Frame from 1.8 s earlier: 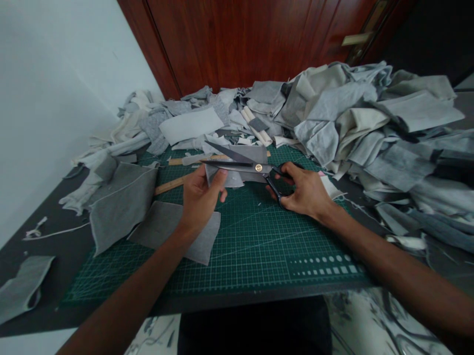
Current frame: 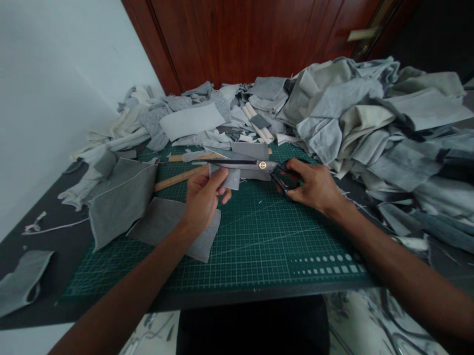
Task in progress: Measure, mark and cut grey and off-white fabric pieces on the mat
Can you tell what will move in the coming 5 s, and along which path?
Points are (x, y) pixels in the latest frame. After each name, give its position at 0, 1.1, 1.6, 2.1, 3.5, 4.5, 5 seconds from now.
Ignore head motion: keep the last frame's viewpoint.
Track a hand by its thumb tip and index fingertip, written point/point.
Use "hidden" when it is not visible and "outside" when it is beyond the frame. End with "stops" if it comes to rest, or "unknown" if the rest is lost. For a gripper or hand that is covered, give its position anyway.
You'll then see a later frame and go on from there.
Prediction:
left hand: (234, 170)/(227, 179) (232, 167)/(222, 182) (233, 167)/(221, 185) (231, 168)/(220, 184) (231, 166)/(222, 178) (233, 169)/(225, 187) (230, 170)/(221, 189)

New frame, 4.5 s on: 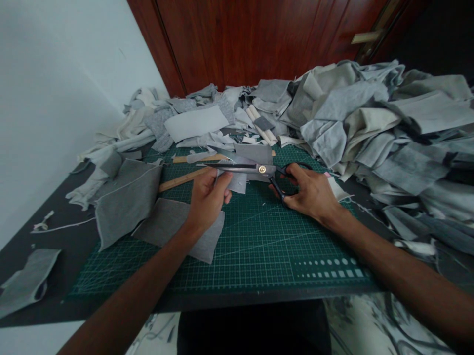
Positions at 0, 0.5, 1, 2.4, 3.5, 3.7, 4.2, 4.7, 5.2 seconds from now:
small light grey fabric piece: (234, 180) (234, 182) (235, 181) (242, 186) (238, 187) (239, 190) (239, 189) (240, 190) (238, 187)
left hand: (238, 171)/(230, 189) (235, 172)/(226, 190) (233, 172)/(227, 190) (239, 173)/(233, 192) (236, 170)/(236, 185) (236, 175)/(239, 189) (229, 180)/(241, 184) (235, 179)/(239, 187) (238, 174)/(239, 171)
right hand: (279, 188)/(283, 179) (281, 190)/(283, 182) (281, 187)/(285, 186) (270, 194)/(281, 186) (270, 201)/(284, 185) (270, 203)/(282, 188) (271, 198)/(282, 186) (272, 192)/(284, 189) (273, 191)/(287, 183)

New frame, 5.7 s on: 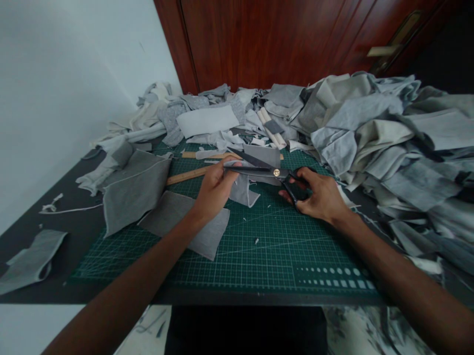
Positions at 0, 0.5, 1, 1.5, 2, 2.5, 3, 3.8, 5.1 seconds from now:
left hand: (245, 162)/(243, 175) (243, 170)/(246, 172) (244, 170)/(250, 171) (244, 171)/(249, 173) (246, 169)/(247, 180) (245, 169)/(242, 184) (250, 179)/(253, 182) (249, 178)/(242, 193) (249, 177)/(253, 182)
right hand: (283, 193)/(293, 184) (282, 193)/(292, 184) (285, 192)/(292, 184) (283, 192)/(293, 185) (289, 190)/(295, 186) (287, 191)/(296, 183) (291, 193)/(295, 185) (295, 189)/(298, 188) (291, 195)/(294, 188)

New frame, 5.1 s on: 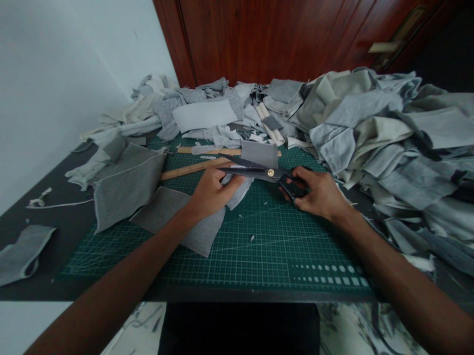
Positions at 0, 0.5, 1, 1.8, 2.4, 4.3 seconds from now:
black-handled tailor's scissors: (270, 173) (271, 172) (271, 172) (272, 172) (277, 162) (275, 168)
left hand: (245, 173)/(249, 179) (245, 173)/(248, 180) (245, 170)/(239, 186) unknown
right hand: (288, 193)/(291, 186) (289, 190)/(293, 188) (292, 187)/(295, 186) (294, 187)/(296, 187) (291, 184)/(295, 183) (290, 185)/(296, 184)

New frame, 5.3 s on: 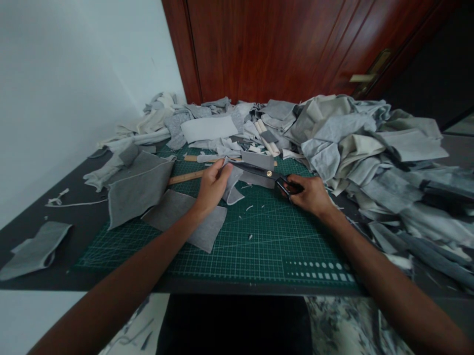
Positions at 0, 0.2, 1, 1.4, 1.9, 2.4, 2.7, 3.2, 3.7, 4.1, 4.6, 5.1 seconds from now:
black-handled tailor's scissors: (269, 174) (269, 174) (268, 176) (267, 177) (273, 169) (275, 170) (271, 175) (268, 177) (268, 176) (270, 173) (278, 167) (271, 173)
left hand: (231, 164)/(232, 173) (233, 165)/(231, 175) (234, 168)/(228, 181) (235, 170)/(228, 183) (239, 166)/(232, 181) (236, 164)/(233, 178) (238, 165)/(241, 171) (237, 166)/(241, 170) (237, 166)/(240, 170) (238, 165)/(237, 174) (239, 166)/(239, 166) (230, 159)/(227, 160)
right hand: (284, 189)/(288, 192) (283, 190)/(287, 193) (278, 193)/(286, 196) (276, 194)/(286, 196) (278, 188)/(289, 191) (276, 193)/(289, 188) (274, 197)/(287, 193) (273, 198)/(285, 194) (273, 197)/(284, 194) (273, 194)/(288, 193) (275, 192)/(288, 185) (272, 196)/(282, 186)

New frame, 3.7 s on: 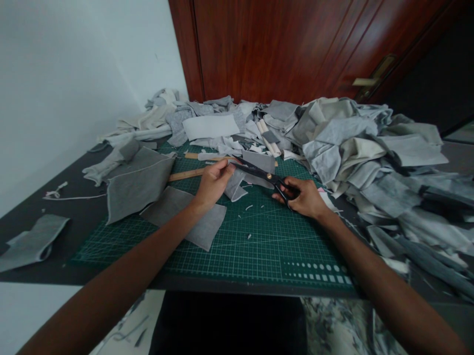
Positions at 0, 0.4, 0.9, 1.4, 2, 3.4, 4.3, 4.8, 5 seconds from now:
black-handled tailor's scissors: (269, 177) (271, 173) (280, 168) (272, 173) (268, 175) (270, 172) stops
small light grey fabric piece: (236, 181) (237, 180) (236, 181) (236, 175) (237, 175) (236, 165) stops
left hand: (238, 165)/(241, 169) (239, 164)/(238, 173) (241, 165)/(240, 165) (232, 158)/(229, 158) (231, 158)/(229, 158) (225, 155)/(226, 155) (232, 156)/(233, 155) (239, 164)/(240, 156) (240, 164)/(241, 159)
right hand: (273, 198)/(284, 195) (273, 195)/(288, 194) (275, 192)/(289, 186) (272, 196)/(283, 187) (272, 196)/(280, 187) (275, 192)/(282, 182) stops

